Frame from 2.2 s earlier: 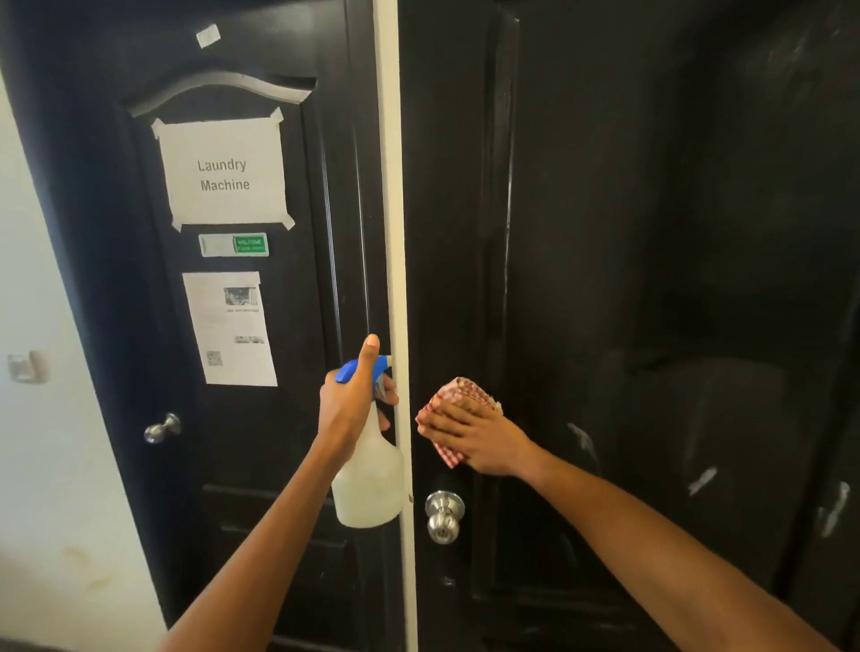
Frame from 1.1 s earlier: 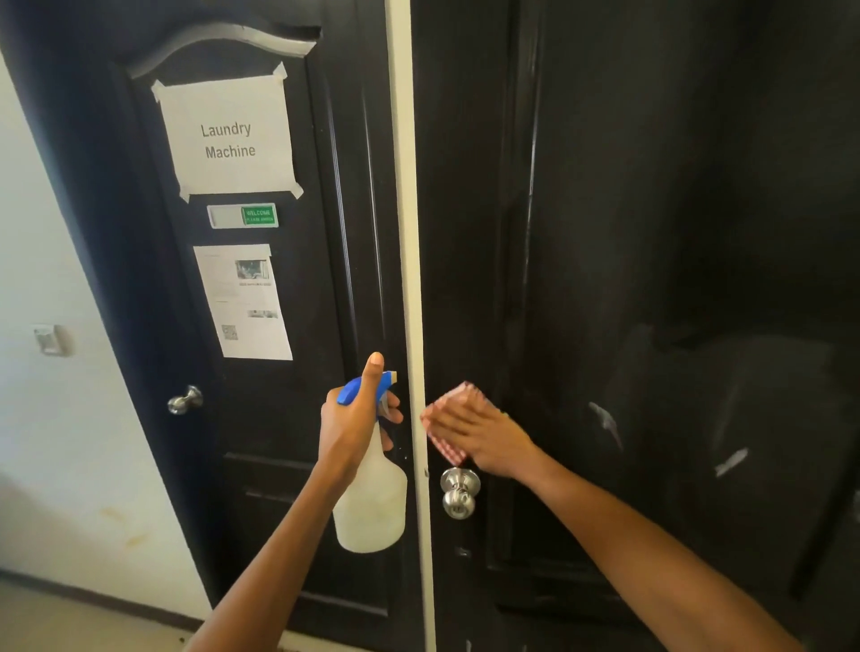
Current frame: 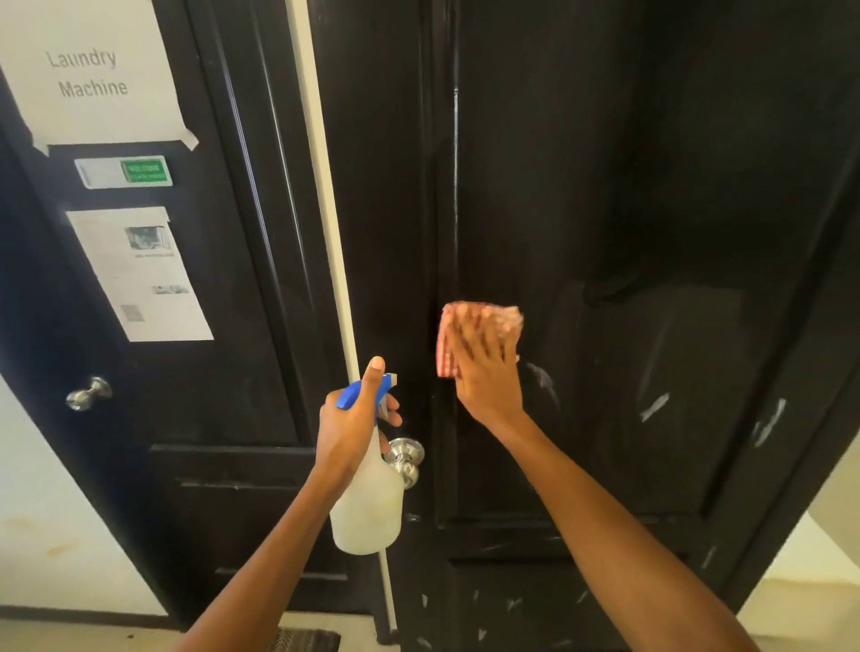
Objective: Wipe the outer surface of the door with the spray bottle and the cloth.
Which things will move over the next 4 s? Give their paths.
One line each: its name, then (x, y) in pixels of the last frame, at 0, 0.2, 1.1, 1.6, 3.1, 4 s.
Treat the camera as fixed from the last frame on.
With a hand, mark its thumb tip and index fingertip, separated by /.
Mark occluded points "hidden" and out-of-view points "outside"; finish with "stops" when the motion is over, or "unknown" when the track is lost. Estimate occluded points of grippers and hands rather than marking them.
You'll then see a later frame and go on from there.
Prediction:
translucent spray bottle with blue nozzle: (367, 487) (380, 486) (381, 485) (378, 508) (526, 456) (628, 449)
red and white checkered cloth: (476, 336) (473, 421) (449, 316) (455, 444) (713, 277) (785, 293)
left hand: (374, 365)/(392, 392) (381, 367)/(400, 388) (370, 373)/(388, 394) (369, 394)/(386, 411) (515, 354)/(522, 370) (627, 345)/(624, 372)
right hand: (462, 367)/(454, 316) (485, 443)/(446, 415) (434, 342)/(426, 297) (471, 461)/(427, 442) (691, 274)/(750, 264) (761, 293)/(805, 271)

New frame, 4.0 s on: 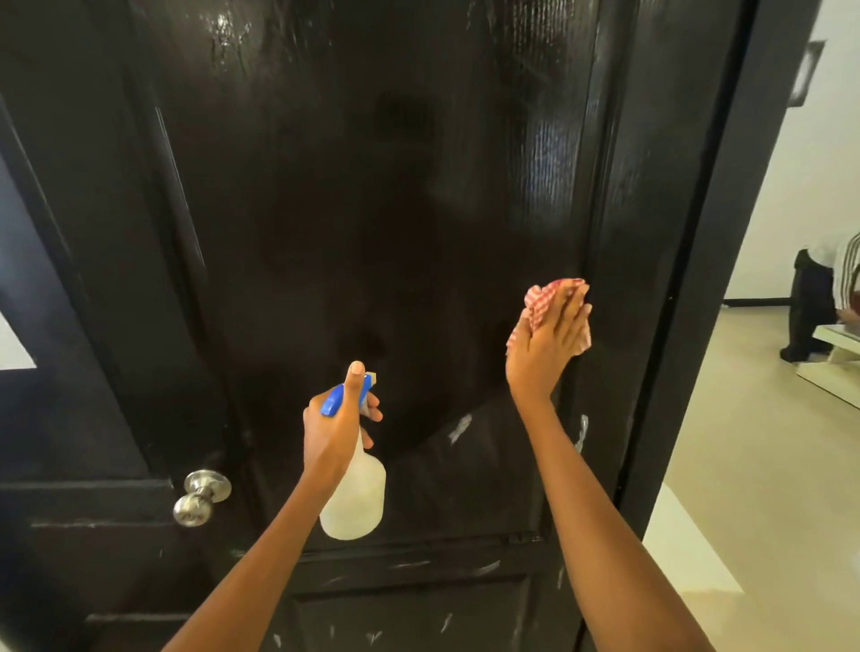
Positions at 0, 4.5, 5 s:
translucent spray bottle with blue nozzle: (353, 480) (291, 512) (279, 526)
red and white checkered cloth: (552, 313) hidden (422, 410)
left hand: (356, 371)/(375, 398) (314, 408)/(336, 424) (297, 430)/(318, 446)

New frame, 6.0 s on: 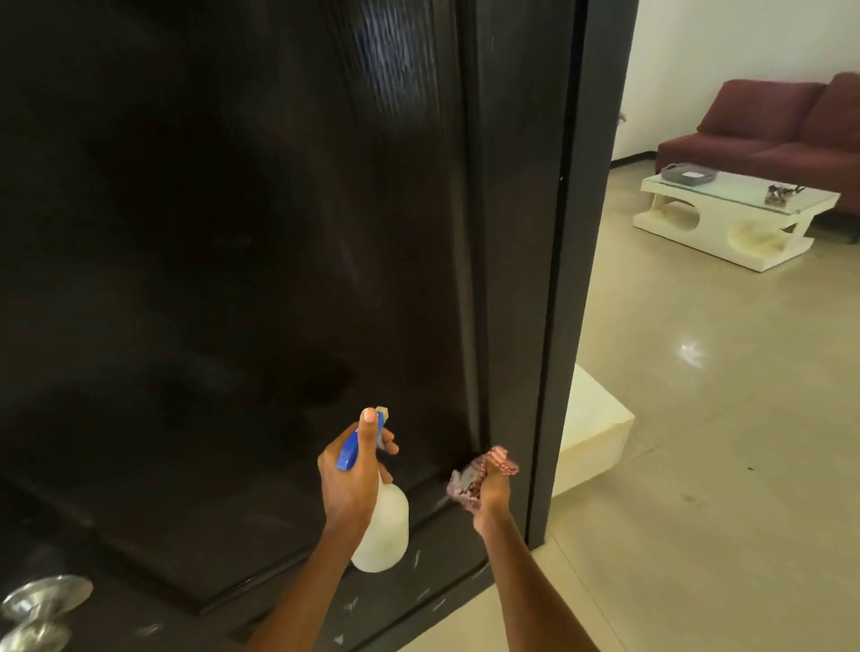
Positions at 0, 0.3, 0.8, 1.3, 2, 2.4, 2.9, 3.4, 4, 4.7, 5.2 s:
translucent spray bottle with blue nozzle: (383, 514) (393, 537) (347, 613) (346, 639) outside outside outside outside outside outside outside
red and white checkered cloth: (481, 477) (482, 422) (440, 439) (432, 458) (405, 476) (293, 551) (381, 506) (429, 452) (378, 426) (250, 501) (180, 491)
left hand: (367, 418)/(387, 420) (364, 452)/(383, 455) (309, 549)/(338, 537) (316, 593)/(336, 566) (277, 625)/(296, 596) outside/(246, 638) outside/(251, 646) outside/(233, 643) outside outside outside
right hand: (491, 457)/(478, 462) (470, 438)/(488, 410) (411, 456)/(429, 435) (411, 475)/(428, 448) (377, 496)/(396, 468) (304, 563)/(272, 572) (354, 524)/(373, 500) (399, 463)/(438, 434) (347, 446)/(370, 410) (228, 529)/(218, 508) (167, 515)/(130, 501)

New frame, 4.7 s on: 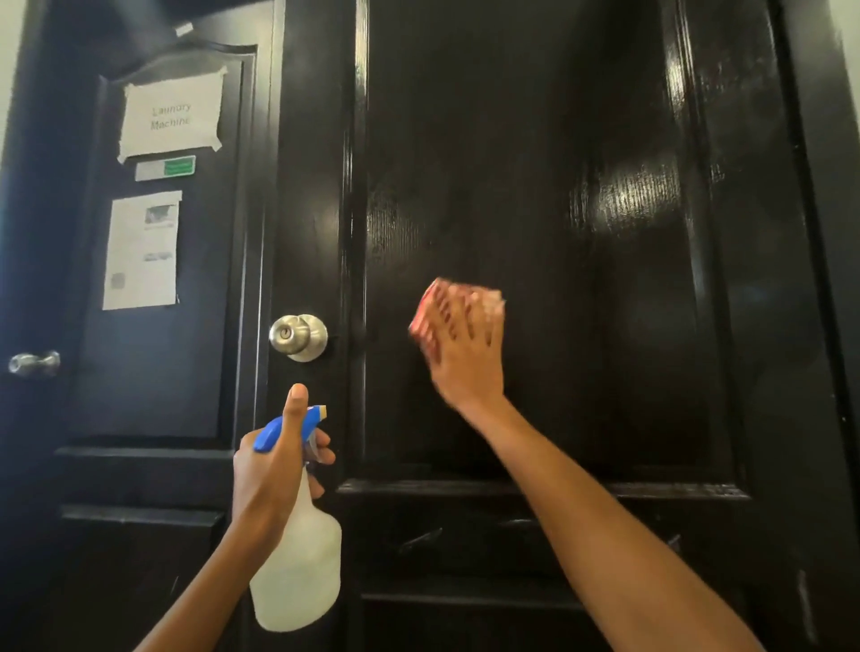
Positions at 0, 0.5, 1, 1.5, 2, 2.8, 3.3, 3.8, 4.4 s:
translucent spray bottle with blue nozzle: (297, 544) (271, 535) (252, 546) (243, 555) (186, 597) (175, 623) outside outside outside
red and white checkered cloth: (457, 315) (424, 271) (369, 465) (373, 414) (289, 390) (292, 446) (296, 527) (298, 443) (458, 504)
left hand: (293, 398)/(319, 426) (270, 387)/(298, 414) (264, 397)/(287, 428) (242, 408)/(264, 445) (195, 434)/(217, 472) (201, 454)/(219, 489) (200, 491)/(221, 524) (193, 555)/(212, 592) (287, 520)/(302, 558)
right hand: (427, 344)/(437, 298) (403, 297)/(401, 252) (390, 494)/(349, 472) (367, 453)/(352, 399) (279, 420)/(260, 374) (310, 474)/(271, 444) (300, 571)/(269, 522) (297, 472)/(277, 425) (461, 539)/(439, 487)

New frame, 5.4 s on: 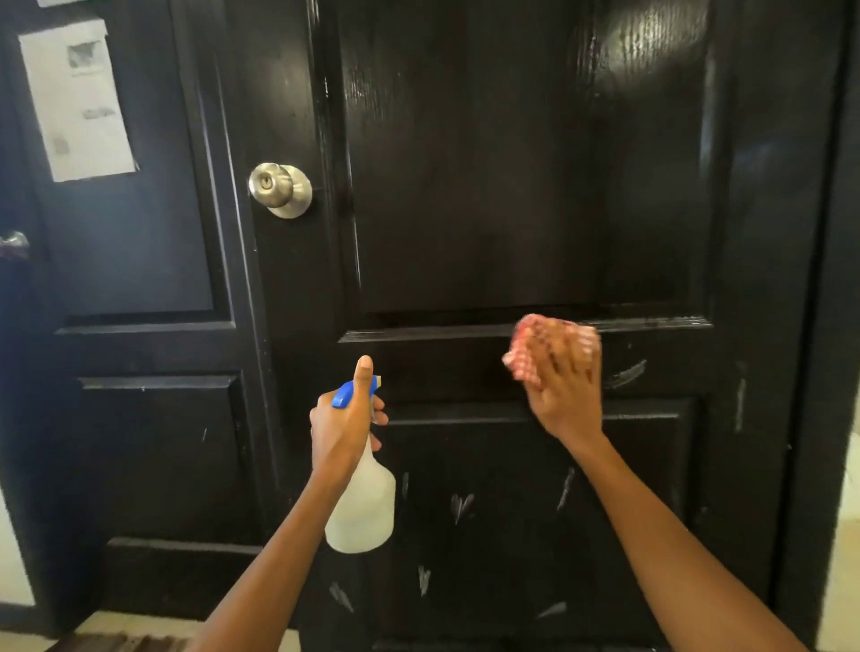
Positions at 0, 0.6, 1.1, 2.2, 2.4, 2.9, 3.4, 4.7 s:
translucent spray bottle with blue nozzle: (361, 488) (386, 495) (462, 468) (446, 428) (393, 439) (316, 468) (459, 441) (640, 401)
red and white checkered cloth: (551, 348) (442, 391) (712, 339) (638, 347) (530, 335) (364, 344) (703, 330) (763, 405)
left hand: (366, 364)/(379, 396) (386, 368)/(399, 392) (461, 351)/(473, 382) (419, 312)/(445, 355) (365, 321)/(387, 352) (292, 340)/(314, 361) (458, 320)/(474, 348) (664, 283)/(663, 331)
right hand: (530, 375)/(540, 328) (447, 422)/(421, 383) (672, 334)/(721, 322) (597, 349)/(643, 328) (491, 349)/(522, 313) (361, 376)/(343, 332) (671, 345)/(702, 309) (741, 391)/(778, 398)

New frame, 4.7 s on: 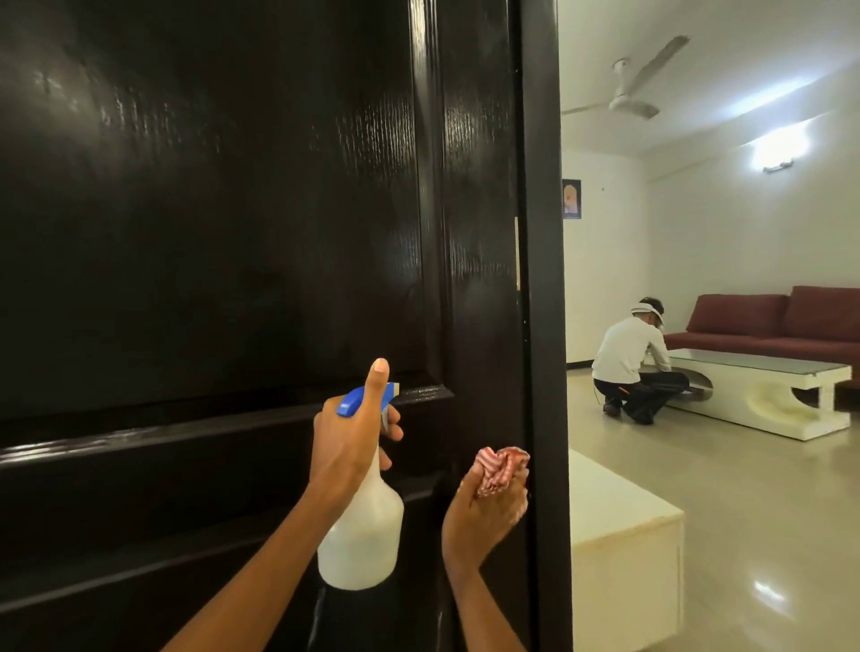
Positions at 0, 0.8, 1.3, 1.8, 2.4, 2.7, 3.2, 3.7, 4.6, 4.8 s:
translucent spray bottle with blue nozzle: (361, 511) (307, 643) outside outside outside outside outside outside outside outside
red and white checkered cloth: (500, 472) (477, 494) (462, 507) (372, 520) (255, 554) (28, 627) (153, 583) outside outside outside
left hand: (379, 367)/(393, 415) (324, 486)/(342, 529) (267, 524)/(293, 558) (181, 562)/(216, 579) outside outside outside outside outside outside

